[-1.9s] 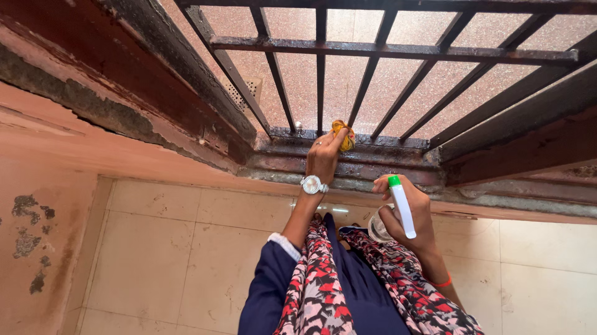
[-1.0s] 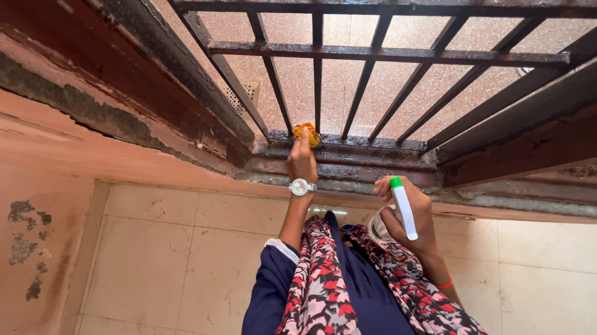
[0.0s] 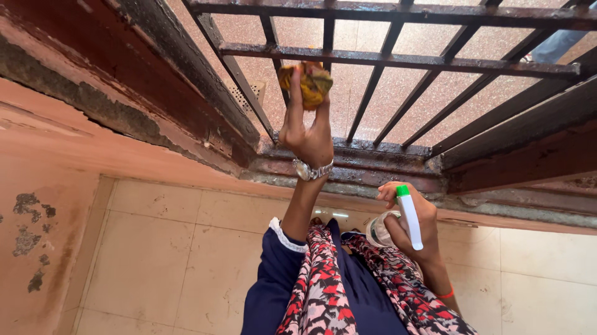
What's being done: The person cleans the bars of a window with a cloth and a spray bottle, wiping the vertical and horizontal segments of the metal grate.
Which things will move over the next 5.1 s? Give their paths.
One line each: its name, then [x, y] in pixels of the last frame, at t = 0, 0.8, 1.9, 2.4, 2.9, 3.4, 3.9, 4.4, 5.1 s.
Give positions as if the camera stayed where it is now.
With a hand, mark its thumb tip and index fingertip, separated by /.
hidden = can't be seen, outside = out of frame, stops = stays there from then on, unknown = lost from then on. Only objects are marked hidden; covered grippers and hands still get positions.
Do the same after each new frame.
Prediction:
yellow-orange cloth: [307, 85] [316, 81] [335, 125] [332, 138] [305, 124] [313, 89] [316, 136] [326, 146] [356, 152]
clear spray bottle with white and green sprayer: [395, 224] [393, 223] [403, 224] [402, 226] [407, 227] [402, 228] [398, 230] [405, 235] [405, 233]
left hand: [326, 93]/[296, 76] [336, 88]/[305, 68] [338, 139]/[344, 127] [332, 150]/[337, 137] [307, 134]/[301, 115] [326, 99]/[310, 74] [316, 144]/[316, 123] [327, 158]/[331, 142] [358, 161]/[365, 147]
right hand: [390, 214]/[387, 196] [388, 213]/[384, 197] [398, 211]/[396, 197] [397, 213]/[396, 200] [403, 212]/[402, 198] [397, 213]/[396, 200] [393, 217]/[393, 203] [403, 220]/[402, 204] [403, 222]/[402, 206]

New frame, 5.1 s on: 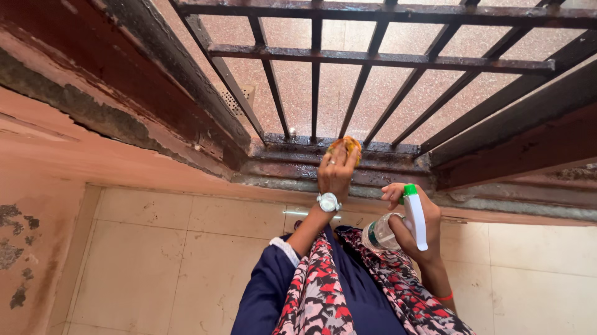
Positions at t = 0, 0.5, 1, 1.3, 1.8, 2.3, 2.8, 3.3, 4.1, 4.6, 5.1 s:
yellow-orange cloth: [346, 150] [358, 144] [371, 159] [378, 147] [380, 148] [413, 155] [405, 157] [381, 155] [291, 158] [348, 163] [393, 166]
clear spray bottle with white and green sprayer: [396, 226] [404, 229] [409, 229] [411, 231] [413, 230] [416, 233] [415, 233] [401, 230] [392, 224] [395, 225] [405, 226]
left hand: [349, 159]/[355, 145] [365, 156]/[369, 143] [376, 173]/[381, 161] [385, 161]/[389, 147] [382, 163]/[387, 151] [412, 167]/[421, 155] [405, 173]/[408, 168] [382, 170]/[389, 160] [299, 173]/[296, 153] [352, 176]/[355, 155] [402, 177]/[404, 167]
right hand: [395, 215]/[393, 200] [401, 217]/[401, 201] [407, 217]/[406, 202] [408, 219]/[408, 203] [412, 218]/[411, 202] [414, 221]/[415, 204] [411, 221]/[412, 204] [398, 217]/[397, 205] [388, 213]/[385, 196] [391, 213]/[388, 198] [402, 214]/[400, 196]

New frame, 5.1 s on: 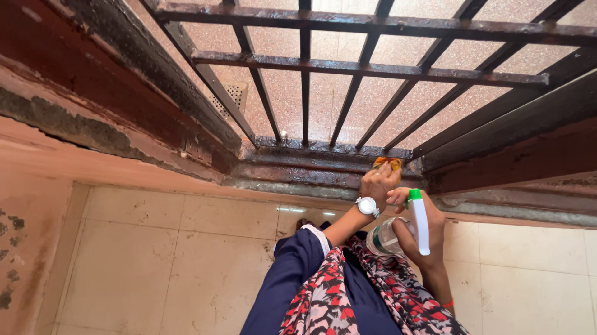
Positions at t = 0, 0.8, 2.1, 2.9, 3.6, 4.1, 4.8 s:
yellow-orange cloth: [388, 166] [304, 102] [352, 43] [372, 62] [253, 101] [190, 82] [313, 60]
clear spray bottle with white and green sprayer: [401, 231] [385, 174] [404, 191] [400, 193] [396, 174] [322, 171] [393, 192]
left hand: [397, 177]/[399, 167] [317, 122]/[294, 94] [383, 60]/[355, 67] [370, 90]/[380, 61] [268, 111]/[253, 111] [215, 85]/[195, 90] [331, 73]/[325, 63]
right hand: [397, 218]/[396, 200] [381, 161]/[378, 142] [400, 178]/[399, 155] [396, 179]/[393, 157] [385, 149]/[381, 139] [305, 154]/[297, 143] [387, 178]/[383, 152]

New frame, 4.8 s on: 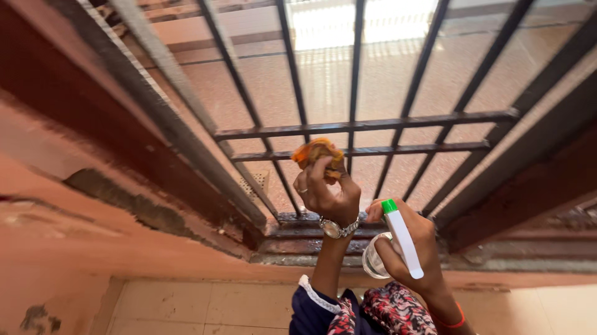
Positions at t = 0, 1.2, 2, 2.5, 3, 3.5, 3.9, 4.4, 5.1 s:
yellow-orange cloth: [319, 157] [383, 146] [433, 148] [474, 145] [385, 143] [358, 144] [358, 147] [336, 150] [295, 158]
clear spray bottle with white and green sprayer: [391, 248] [427, 273] [446, 272] [460, 280] [443, 286] [427, 275] [421, 272] [415, 272] [410, 274]
left hand: [333, 164]/[327, 158] [393, 154]/[384, 134] [442, 164]/[444, 144] [489, 157]/[489, 131] [393, 154]/[388, 145] [360, 159]/[357, 141] [363, 163]/[364, 137] [336, 168]/[340, 148] [297, 172]/[301, 155]
right hand: [384, 237]/[377, 217] [420, 261]/[415, 242] [439, 260]/[438, 242] [455, 263]/[456, 246] [436, 272]/[438, 254] [421, 262]/[419, 244] [414, 261]/[410, 241] [407, 261]/[403, 243] [401, 264]/[398, 246]

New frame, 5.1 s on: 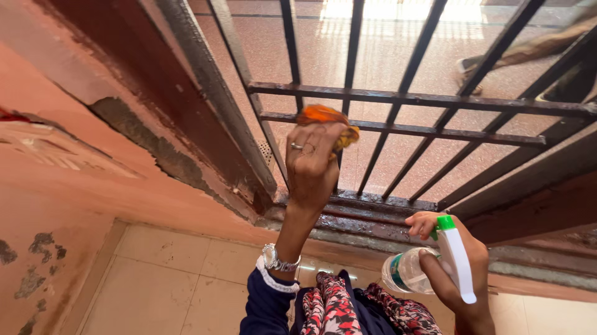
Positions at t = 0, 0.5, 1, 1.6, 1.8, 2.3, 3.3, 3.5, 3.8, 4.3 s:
yellow-orange cloth: [327, 125] [294, 131] [276, 123] [317, 112] [319, 118] [361, 122] [416, 140] [466, 136] [472, 135] [523, 138]
clear spray bottle with white and green sprayer: [432, 265] [431, 268] [441, 276] [450, 285] [449, 287] [470, 289] [483, 299] [485, 301] stops
left hand: [325, 140]/[335, 123] [304, 141]/[306, 125] [291, 137]/[288, 115] [316, 132]/[326, 106] [320, 135]/[330, 112] [357, 139]/[374, 114] [407, 145]/[429, 131] [455, 146]/[484, 131] [461, 144]/[483, 128] [528, 143]/[548, 123]
right hand: [423, 253]/[423, 234] [423, 255]/[423, 236] [432, 262]/[433, 245] [442, 272]/[437, 252] [443, 276]/[442, 260] [462, 277]/[460, 256] [472, 284]/[476, 262] [477, 288]/[483, 265] [478, 286]/[484, 264] [484, 285]/[489, 263]

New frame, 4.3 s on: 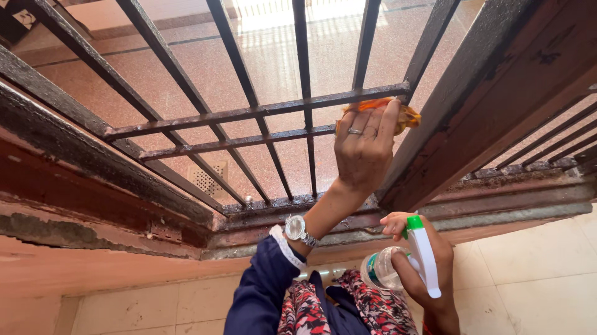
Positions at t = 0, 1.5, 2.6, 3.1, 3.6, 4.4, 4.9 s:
yellow-orange cloth: [384, 114] [192, 328] [255, 164] [256, 165] [290, 150] [285, 185] [281, 142]
clear spray bottle with white and green sprayer: [403, 262] [390, 253] [338, 237] [324, 233] [349, 249] [354, 255] [353, 260]
left hand: [391, 116]/[396, 97] [237, 312]/[237, 304] [260, 157]/[253, 151] [259, 163]/[256, 151] [299, 144]/[265, 136] [295, 179]/[282, 181] [294, 142]/[270, 151]
right hand: [399, 251]/[396, 230] [383, 244]/[381, 227] [332, 223]/[319, 209] [314, 221]/[306, 208] [343, 236]/[336, 221] [349, 243]/[341, 228] [346, 246]/[337, 231]

